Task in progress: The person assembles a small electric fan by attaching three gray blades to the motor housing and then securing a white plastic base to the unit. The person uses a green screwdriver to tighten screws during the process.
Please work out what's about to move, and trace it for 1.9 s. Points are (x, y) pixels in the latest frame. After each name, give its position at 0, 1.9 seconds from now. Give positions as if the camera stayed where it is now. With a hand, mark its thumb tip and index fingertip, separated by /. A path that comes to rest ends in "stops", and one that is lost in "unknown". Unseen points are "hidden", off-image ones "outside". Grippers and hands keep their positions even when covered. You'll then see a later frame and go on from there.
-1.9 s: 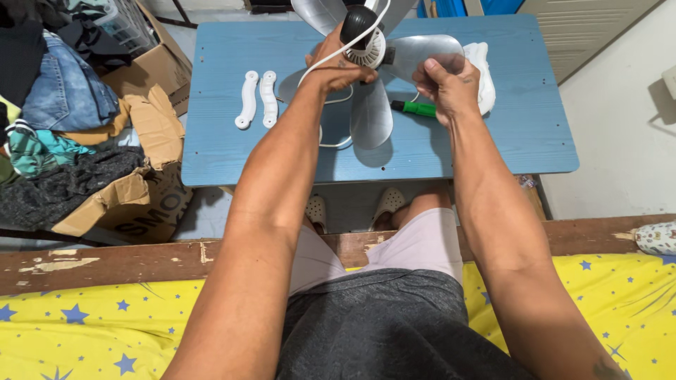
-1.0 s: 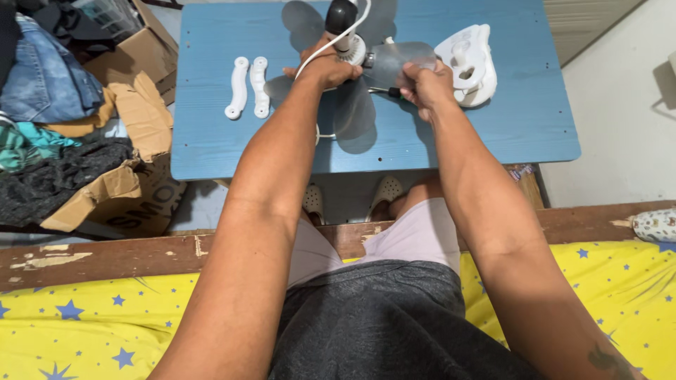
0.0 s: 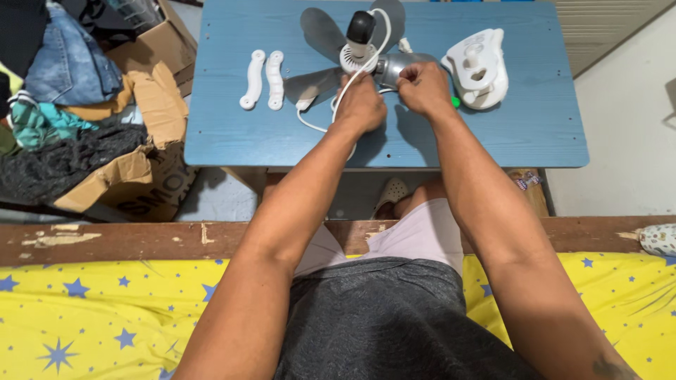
small fan with gray blades and cord: (358, 57) (341, 10)
left hand: (380, 100)/(367, 77) (363, 11)/(347, 3)
right hand: (399, 80)/(402, 76) (372, 104)/(375, 99)

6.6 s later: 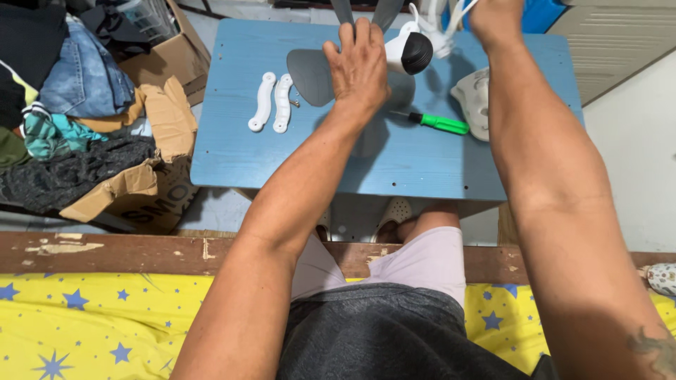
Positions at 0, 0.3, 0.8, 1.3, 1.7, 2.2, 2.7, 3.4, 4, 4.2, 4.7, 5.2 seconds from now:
small fan with gray blades and cord: (389, 51) (387, 49) (393, 43) (391, 43) (403, 34) (392, 35) (386, 35) (382, 36) (388, 33) (382, 29) (378, 32) (371, 28)
green screwdriver: (435, 122) (435, 122) (435, 122) (435, 122) (435, 122) (435, 122) (383, 126) (368, 137) (364, 133) stops
white plastic clamp base: (475, 103) (475, 103) (475, 103) (475, 103) (475, 103) (475, 103) (475, 103) (475, 103) (467, 80) (465, 86) (439, 107) (446, 89)
left hand: (373, 80)/(371, 31) (368, 68)/(369, 22) (372, 57)/(372, 17) (370, 53)/(371, 19) (401, 52)/(407, 22) (399, 40)/(398, 42) (399, 37)/(392, 28) (394, 40)/(394, 35) (398, 37)/(397, 31) (394, 34)/(393, 28) (391, 33)/(390, 28) (387, 34)/(384, 24)

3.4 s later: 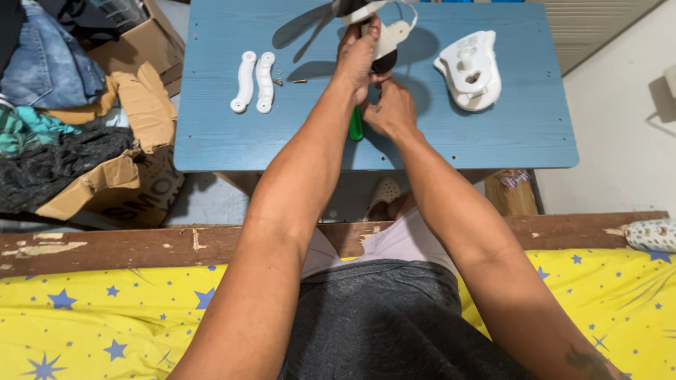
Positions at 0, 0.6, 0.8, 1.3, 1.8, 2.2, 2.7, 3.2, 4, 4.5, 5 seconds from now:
small fan with gray blades and cord: (365, 17) (371, 14) (366, 10) (362, 13) (354, 9) (346, 9) (351, 14) (338, 12) (252, 9) (227, 15) (264, 17)
white plastic clamp base: (470, 71) (454, 55) (452, 60) (427, 84) (433, 66) (419, 85) (436, 73) (435, 74) (430, 81) stops
curved white plastic arm half: (264, 82) (264, 82) (264, 82) (264, 82) (264, 82) (264, 82) (264, 82) (264, 82) (264, 82) (262, 78) (312, 83)
curved white plastic arm half: (244, 82) (244, 82) (244, 82) (244, 82) (244, 82) (244, 82) (244, 82) (244, 82) (244, 82) (232, 109) (296, 106)
left hand: (379, 21)/(378, 16) (382, 17)/(381, 12) (377, 14)/(377, 9) (375, 13)/(374, 8) (370, 15)/(367, 5) (366, 13)/(364, 3) (380, 21)/(366, 9) (367, 15)/(353, 5) (266, 7)/outside (246, 19)/(236, 4) (290, 27)/(280, 12)
right hand: (366, 102)/(381, 90) (444, 84)/(475, 47) (435, 99)/(436, 56) (434, 110)/(434, 85) (445, 77)/(450, 66) (444, 81)/(434, 80) (450, 86)/(444, 90) (449, 82)/(460, 81) (275, 92)/(285, 85) (244, 103)/(245, 75) (308, 103)/(305, 79)

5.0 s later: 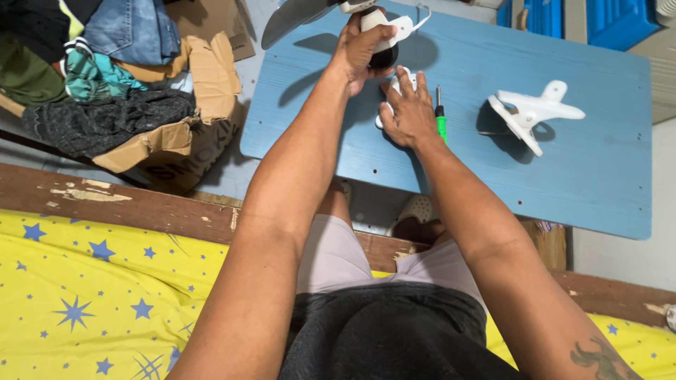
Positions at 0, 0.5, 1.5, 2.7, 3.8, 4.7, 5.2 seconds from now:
small fan with gray blades and cord: (368, 17) (383, 23) (378, 27) (375, 17) (377, 24) (352, 23) (349, 26)
curved white plastic arm half: (399, 91) (413, 95) (410, 102) (438, 67) (434, 63) (424, 60) (416, 61)
curved white plastic arm half: (383, 112) (406, 114) (395, 112) (395, 112) (395, 112) (384, 100) (437, 83)
left hand: (393, 32)/(382, 14) (408, 38)/(396, 21) (388, 45)/(391, 27) (385, 17)/(394, 25) (402, 38)/(406, 23) (384, 31)/(379, 17) (378, 33)/(371, 22)
right hand: (383, 108)/(384, 84) (391, 115)/(405, 87) (403, 107)/(414, 107) (442, 63)/(424, 62) (437, 58)/(421, 65) (378, 113)/(399, 103) (425, 97)/(424, 102)

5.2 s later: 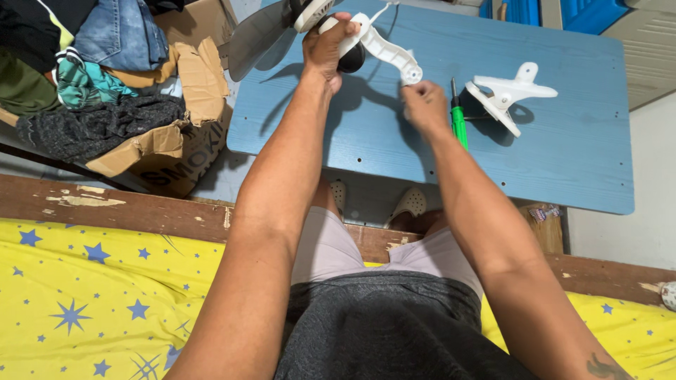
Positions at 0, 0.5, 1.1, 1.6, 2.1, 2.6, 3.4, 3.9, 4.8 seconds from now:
small fan with gray blades and cord: (323, 21) (337, 19) (333, 20) (331, 20) (338, 19) (340, 20) (339, 21) (339, 30) (332, 33)
curved white plastic arm half: (413, 74) (426, 54) (434, 53) (431, 37) (414, 38) (396, 44) (387, 46) (387, 52) (378, 53)
left hand: (353, 27)/(346, 16) (367, 36)/(359, 24) (365, 34)/(356, 23) (363, 34)/(355, 22) (370, 31)/(362, 19) (372, 33)/(365, 23) (375, 36)/(363, 24) (369, 49)/(363, 33) (360, 54)/(364, 38)
right hand: (405, 89)/(406, 94) (429, 72)/(434, 55) (443, 56)/(445, 25) (438, 44)/(436, 25) (408, 63)/(416, 23) (388, 70)/(401, 27) (384, 71)/(401, 33) (379, 59)/(392, 71) (373, 58)/(379, 63)

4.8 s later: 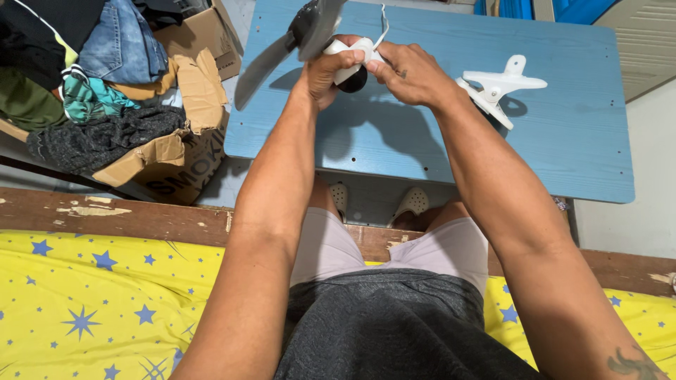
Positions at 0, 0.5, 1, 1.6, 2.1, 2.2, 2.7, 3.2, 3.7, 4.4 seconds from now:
small fan with gray blades and cord: (327, 40) (329, 40) (316, 41) (319, 37) (317, 40) (317, 41) (316, 44) (312, 35) (310, 42) (315, 37)
curved white plastic arm half: (372, 57) (372, 55) (367, 69) (369, 74) (375, 82) (376, 83) (375, 87) (373, 77) (370, 83) (376, 81)
long metal bolt: hidden hidden hidden hidden hidden hidden hidden hidden (406, 99) (395, 57)
left hand: (356, 59)/(359, 44) (357, 58)/(356, 39) (342, 59)/(342, 43) (351, 61)/(348, 42) (345, 61)/(345, 44) (341, 60)/(344, 43) (338, 62)/(345, 46) (340, 59)/(339, 38) (343, 62)/(338, 47) (344, 58)/(343, 43)
right hand: (368, 63)/(375, 67) (364, 60)/(369, 56) (355, 76)/(372, 79) (364, 70)/(374, 58) (376, 65)/(369, 61) (376, 66)/(367, 61) (379, 80)/(365, 64) (396, 57)/(389, 45) (412, 100)/(411, 96) (397, 60)/(396, 61)

